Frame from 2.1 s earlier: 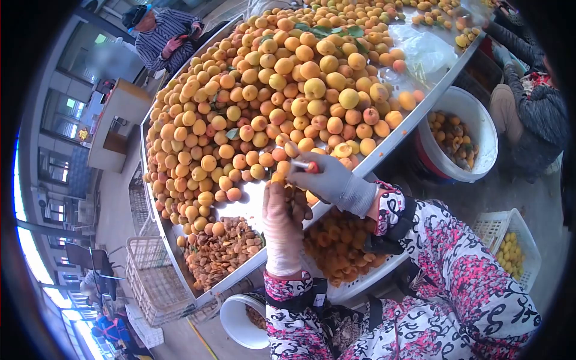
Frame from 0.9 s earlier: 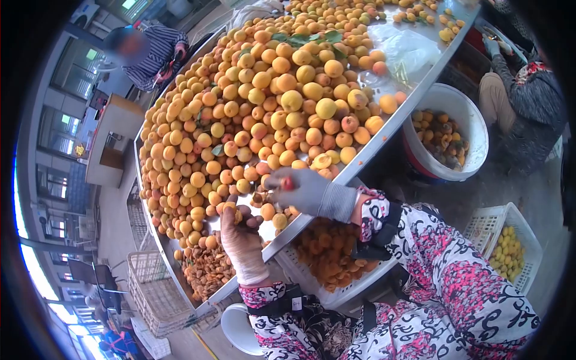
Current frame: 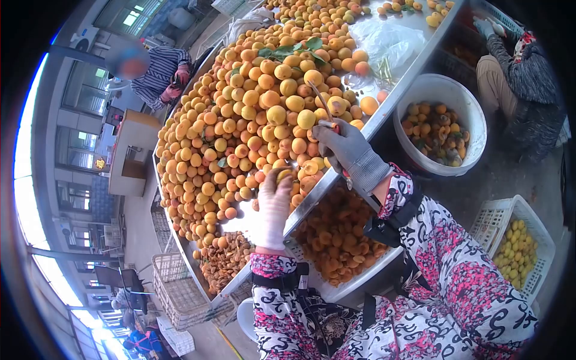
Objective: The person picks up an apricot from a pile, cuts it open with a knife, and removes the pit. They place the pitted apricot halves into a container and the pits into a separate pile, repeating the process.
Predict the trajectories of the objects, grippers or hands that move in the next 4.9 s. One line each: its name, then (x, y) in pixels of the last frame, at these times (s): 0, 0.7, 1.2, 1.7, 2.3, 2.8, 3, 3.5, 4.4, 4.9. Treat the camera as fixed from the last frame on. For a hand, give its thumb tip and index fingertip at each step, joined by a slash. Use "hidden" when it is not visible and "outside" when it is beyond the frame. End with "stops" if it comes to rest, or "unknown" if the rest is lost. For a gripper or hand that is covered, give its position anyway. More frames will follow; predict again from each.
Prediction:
curved knife with red handle: (334, 126) (331, 129) (312, 147) (302, 157) (311, 159) (319, 151) (323, 151) (339, 144) (324, 150) (312, 158)
left hand: (289, 178)/(289, 169) (298, 157)/(291, 152) (263, 214)/(260, 201) (258, 207)/(255, 194) (242, 183)/(250, 175) (277, 179)/(273, 172) (279, 184)/(276, 181) (296, 138)/(292, 125) (258, 201)/(257, 192) (267, 211)/(258, 198)
right hand: (314, 128)/(319, 137) (312, 132)/(318, 139) (295, 154)/(301, 158) (286, 166)/(296, 172) (294, 162)/(297, 167) (306, 153)/(307, 161) (308, 152)/(309, 160) (325, 140)/(324, 149) (308, 150)/(311, 156) (294, 163)/(300, 168)

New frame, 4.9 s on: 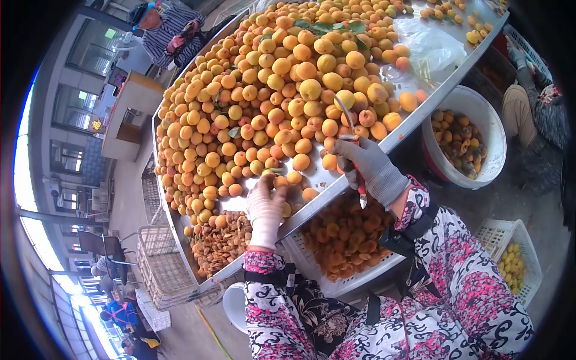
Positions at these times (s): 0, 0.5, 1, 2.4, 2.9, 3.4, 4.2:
curved knife with red handle: (354, 141) (338, 151) (302, 181) (297, 202) (298, 203) (296, 203) (307, 166)
yellow-orange apricot: (310, 194) (310, 194) (291, 199) (264, 191) (273, 188) (279, 190) (301, 195)
left hand: (281, 193)/(273, 178) (286, 187)/(269, 171) (288, 207)/(287, 188) (261, 193)/(269, 177) (258, 190)/(282, 181) (260, 189)/(272, 180) (294, 199)/(290, 182)
right hand: (334, 143)/(336, 151) (319, 156)/(322, 164) (287, 192)/(297, 197) (285, 213)/(295, 211) (287, 210)/(293, 203) (285, 209)/(292, 201) (288, 174)/(291, 168)

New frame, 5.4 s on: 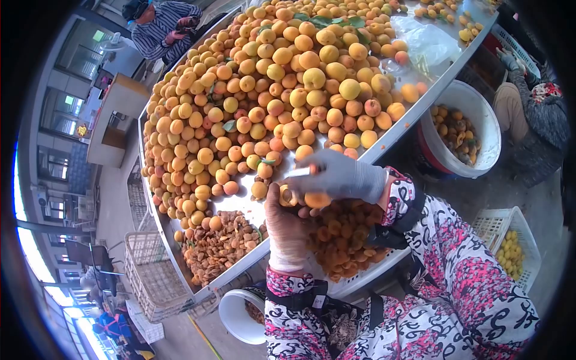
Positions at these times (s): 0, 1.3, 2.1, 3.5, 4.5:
curved knife with red handle: (309, 170) (361, 105) (356, 120) (392, 108) (302, 168)
blemished yellow apricot: (259, 190) (259, 190) (259, 190) (259, 190) (282, 186)
left hand: (270, 183)/(295, 173) (293, 178)/(290, 168) (384, 255)/(387, 242) (354, 210)/(342, 205) (295, 196)/(274, 168)
right hand: (286, 183)/(298, 186) (333, 98)/(334, 118) (328, 123)/(333, 135) (367, 108)/(372, 124) (288, 182)/(292, 176)

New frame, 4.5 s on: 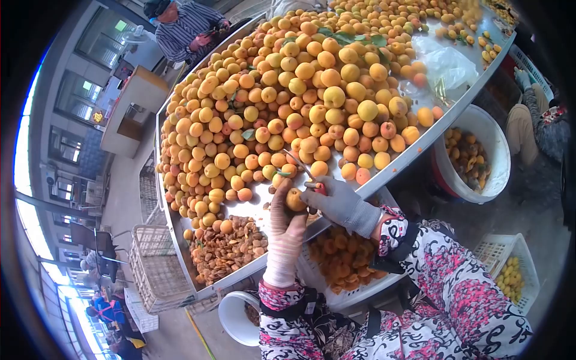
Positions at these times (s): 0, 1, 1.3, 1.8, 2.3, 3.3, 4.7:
curved knife with red handle: (316, 184) (301, 195) (303, 193) (318, 179) (309, 192) (305, 212) (304, 201)
blemished yellow apricot: (295, 200) (287, 214) (290, 209) (290, 194) (266, 195) (274, 192) (279, 189)
left hand: (307, 211)/(290, 182) (286, 211)/(293, 201) (294, 207)/(297, 200) (285, 200)/(287, 178) (261, 199)/(266, 181) (261, 192)/(285, 180) (260, 187)/(276, 177)
right hand: (301, 197)/(306, 191) (294, 199)/(297, 206) (297, 202)/(308, 199) (299, 190)/(306, 192) (301, 199)/(309, 197) (294, 217)/(302, 209) (294, 208)/(301, 208)

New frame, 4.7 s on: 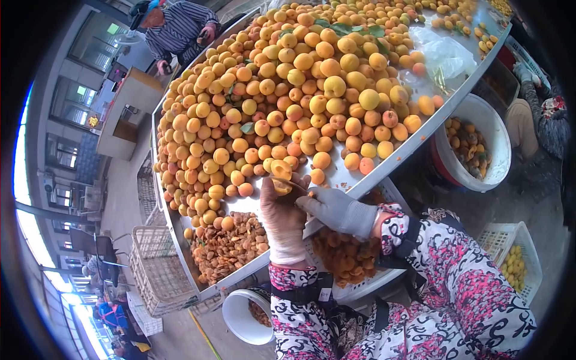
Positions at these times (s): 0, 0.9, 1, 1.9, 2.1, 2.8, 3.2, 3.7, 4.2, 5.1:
curved knife with red handle: (309, 193) (347, 144) (357, 132) (362, 138) (360, 142) (364, 145) (357, 173) (317, 189) (335, 147) (324, 203)
blemished yellow apricot: (282, 181) (309, 204) (324, 205) (343, 222) (345, 218) (342, 222) (344, 224) (346, 226) (349, 228) hidden
orange apricot: hidden hidden (287, 210) (287, 210) (287, 210) (287, 210) (287, 210) (287, 210) (287, 210) (283, 198)
left hand: (262, 180)/(279, 169) (287, 188)/(316, 179) (306, 190)/(332, 187) (337, 208)/(351, 208) (330, 196)/(354, 203) (330, 199)/(350, 211) (319, 187)/(334, 190) (295, 177)/(317, 175) (367, 229)/(357, 202) (292, 206)/(280, 182)
right hand: (300, 200)/(305, 200) (316, 163)/(311, 166) (335, 135)/(334, 152) (335, 144)/(344, 172) (339, 137)/(349, 168) (336, 149)/(336, 170) (318, 176)/(320, 176) (314, 197)/(317, 183) (323, 156)/(330, 153) (318, 214)/(326, 208)

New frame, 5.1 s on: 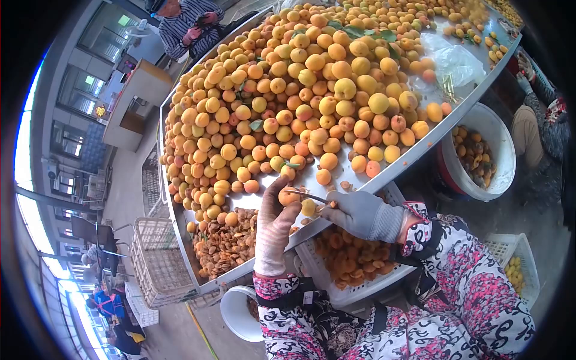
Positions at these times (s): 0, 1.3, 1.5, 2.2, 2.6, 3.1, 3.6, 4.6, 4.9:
curved knife with red handle: (329, 203) (325, 201) (326, 202) (329, 193) (346, 169) (348, 156) (348, 155) (381, 125) (373, 152)
orange apricot: (289, 196) (296, 189) (299, 187) (288, 191) (331, 194) (326, 192) (307, 201) (338, 199) (346, 205)
left hand: (298, 204)/(287, 181) (288, 190)/(300, 181) (285, 189)/(306, 179) (277, 190)/(286, 181) (339, 199)/(321, 177) (326, 182)/(328, 169) (288, 188)/(318, 184) (331, 187)/(340, 183) (339, 191)/(348, 187)
right hand: (323, 214)/(331, 208) (314, 210)/(319, 205) (317, 210)/(323, 201) (318, 198)/(321, 202) (325, 176)/(327, 170) (324, 162)/(332, 160) (332, 157)/(331, 169) (363, 119)/(353, 141) (344, 145)/(336, 151)

